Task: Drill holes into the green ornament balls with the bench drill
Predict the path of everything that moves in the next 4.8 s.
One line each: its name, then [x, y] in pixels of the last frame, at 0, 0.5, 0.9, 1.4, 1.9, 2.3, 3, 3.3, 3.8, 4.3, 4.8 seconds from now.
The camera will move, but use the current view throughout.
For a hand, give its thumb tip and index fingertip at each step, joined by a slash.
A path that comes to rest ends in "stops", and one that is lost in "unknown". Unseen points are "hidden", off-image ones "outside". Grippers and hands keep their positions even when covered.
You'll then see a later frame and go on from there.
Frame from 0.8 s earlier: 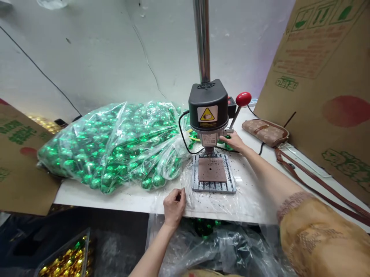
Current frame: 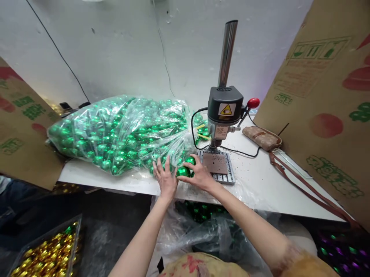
green ornament ball: [183, 173] [174, 168] [172, 169] [174, 173] stops
green ornament ball: hidden hidden hidden hidden hidden hidden hidden [177, 156] [177, 154] [179, 151] [206, 159]
green ornament ball: hidden hidden hidden hidden [182, 170] [184, 174] [187, 174] stops
left hand: [175, 167]/[168, 158] [156, 160]/[156, 150] [152, 155]/[154, 144] [178, 159]/[186, 153] [178, 154]/[175, 142] [178, 159]/[176, 151] [178, 164]/[182, 161] [180, 162]/[180, 162] [180, 161]/[180, 155] [183, 155]/[182, 147] [204, 155]/[203, 153]
right hand: [179, 179]/[182, 167] [171, 164]/[174, 156] [174, 158]/[177, 152] [176, 160]/[179, 152] [178, 161]/[182, 155] [179, 162]/[183, 156] [182, 167]/[184, 161] [190, 172]/[188, 169] [204, 180]/[201, 177] [251, 143]/[252, 136] [251, 82]/[245, 85]

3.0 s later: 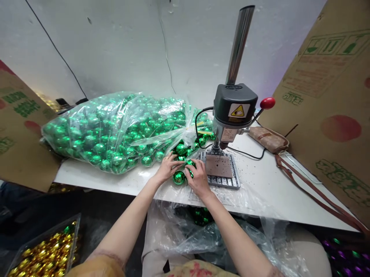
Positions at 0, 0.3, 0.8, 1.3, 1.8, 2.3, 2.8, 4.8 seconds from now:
drill feed lever with red knob: [265, 106] [265, 106] [265, 106] [265, 106] [262, 104] [260, 105] [257, 108] [266, 102]
green ornament ball: hidden [178, 157] [179, 155] [181, 153] [210, 162] [210, 157] [215, 158] [220, 161]
left hand: [180, 165]/[183, 163] [181, 164]/[182, 163] [181, 162]/[182, 156] [185, 157]/[184, 148] [208, 158]/[207, 155] [213, 156]/[206, 151] [220, 162]/[214, 152] [225, 166]/[219, 153]
right hand: [184, 170]/[186, 163] [193, 176]/[191, 172] [209, 185]/[205, 182] [264, 149]/[266, 141] [266, 79]/[258, 82] [253, 81]/[260, 95] [257, 79]/[258, 94] unknown

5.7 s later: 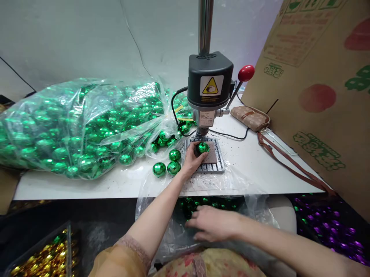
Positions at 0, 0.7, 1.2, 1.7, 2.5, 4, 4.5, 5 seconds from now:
drill feed lever with red knob: [243, 78] [243, 77] [244, 97] [240, 114] [235, 120] [240, 105] [241, 105] [238, 99]
green ornament ball: [202, 148] [202, 148] [202, 149] [201, 149] [202, 149] [214, 229] hidden hidden
open clear plastic bag: [202, 219] [211, 216] [211, 216] [211, 216] [211, 216] [211, 216] [210, 230] [202, 231]
left hand: [208, 152]/[201, 142] [207, 152]/[200, 143] [208, 152]/[201, 143] [208, 152]/[201, 143] [208, 152]/[201, 143] [218, 242]/[217, 218] [222, 251]/[224, 236] [207, 250]/[208, 249]
right hand: [193, 241]/[184, 231] [239, 40]/[235, 60] [240, 47]/[236, 89] [242, 89]/[235, 121] [235, 115]/[237, 137] [250, 72]/[240, 99] [254, 61]/[240, 96] [245, 57]/[235, 97]

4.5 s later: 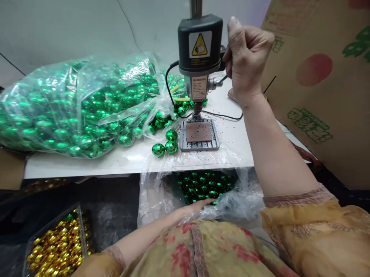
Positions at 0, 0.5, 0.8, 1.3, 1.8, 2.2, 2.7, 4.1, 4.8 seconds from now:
drill feed lever with red knob: [230, 69] [229, 64] [226, 63] [230, 62] [231, 59] [231, 58] [229, 59] [223, 89] [224, 67]
green ornament ball: [158, 150] [158, 150] [158, 150] [151, 139] [189, 126] [192, 125] [195, 127] [196, 127] [206, 180]
left hand: [214, 216]/[217, 206] [201, 216]/[202, 215] [171, 168]/[171, 163] [159, 139]/[152, 132] [190, 125]/[183, 123] [197, 128]/[189, 121] [200, 129]/[194, 122] [201, 129]/[196, 122] [212, 186]/[209, 175]
right hand: [237, 6]/[227, 57] [231, 7]/[223, 59] [236, 3]/[222, 60] [233, 8]/[222, 62] [231, 12]/[222, 62] [230, 17]/[222, 62] [230, 13]/[221, 62] [221, 89]/[228, 109] [228, 17]/[221, 61]

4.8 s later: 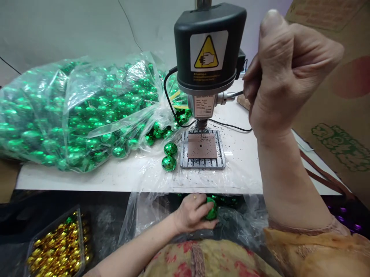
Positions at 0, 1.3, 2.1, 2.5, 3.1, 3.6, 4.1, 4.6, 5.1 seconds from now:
drill feed lever with red knob: [250, 89] [259, 86] [258, 86] [255, 95] [249, 107] [245, 109] [259, 86] stops
green ornament ball: [169, 163] [191, 139] [201, 141] [201, 141] [202, 141] [201, 142] [200, 142] [197, 209] hidden
left hand: [218, 218]/[214, 203] [192, 137]/[187, 132] [207, 147]/[199, 134] [207, 147]/[199, 135] [207, 147]/[200, 135] [207, 147]/[200, 135] [207, 147]/[199, 135] [205, 224]/[207, 207] [174, 152]/[175, 141]
right hand: [271, 7]/[246, 79] [276, 14]/[245, 90] [273, 19]/[249, 92] [268, 58]/[248, 112] [253, 93]/[246, 130] [248, 106]/[244, 134] [267, 39]/[247, 97] [275, 5]/[249, 83] [272, 19]/[248, 87]

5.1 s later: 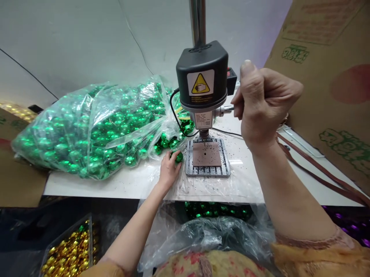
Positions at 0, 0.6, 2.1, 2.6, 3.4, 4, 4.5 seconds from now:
drill feed lever with red knob: [240, 105] [244, 104] [240, 120] [239, 122] [238, 106] stops
green ornament ball: [177, 156] [202, 147] [206, 148] [206, 149] hidden hidden hidden
green ornament ball: hidden hidden hidden hidden [165, 145] [167, 144] [176, 143]
left hand: [180, 160]/[181, 150] [203, 149]/[197, 139] [211, 155]/[204, 143] [211, 155]/[204, 143] [170, 155]/[175, 152] [179, 147]/[176, 139] [170, 142]/[171, 136]
right hand: [242, 63]/[234, 106] [243, 65]/[236, 106] [241, 109]/[238, 138] [238, 112]/[236, 140] [248, 63]/[231, 105] [246, 66]/[234, 108] [245, 69]/[233, 112]

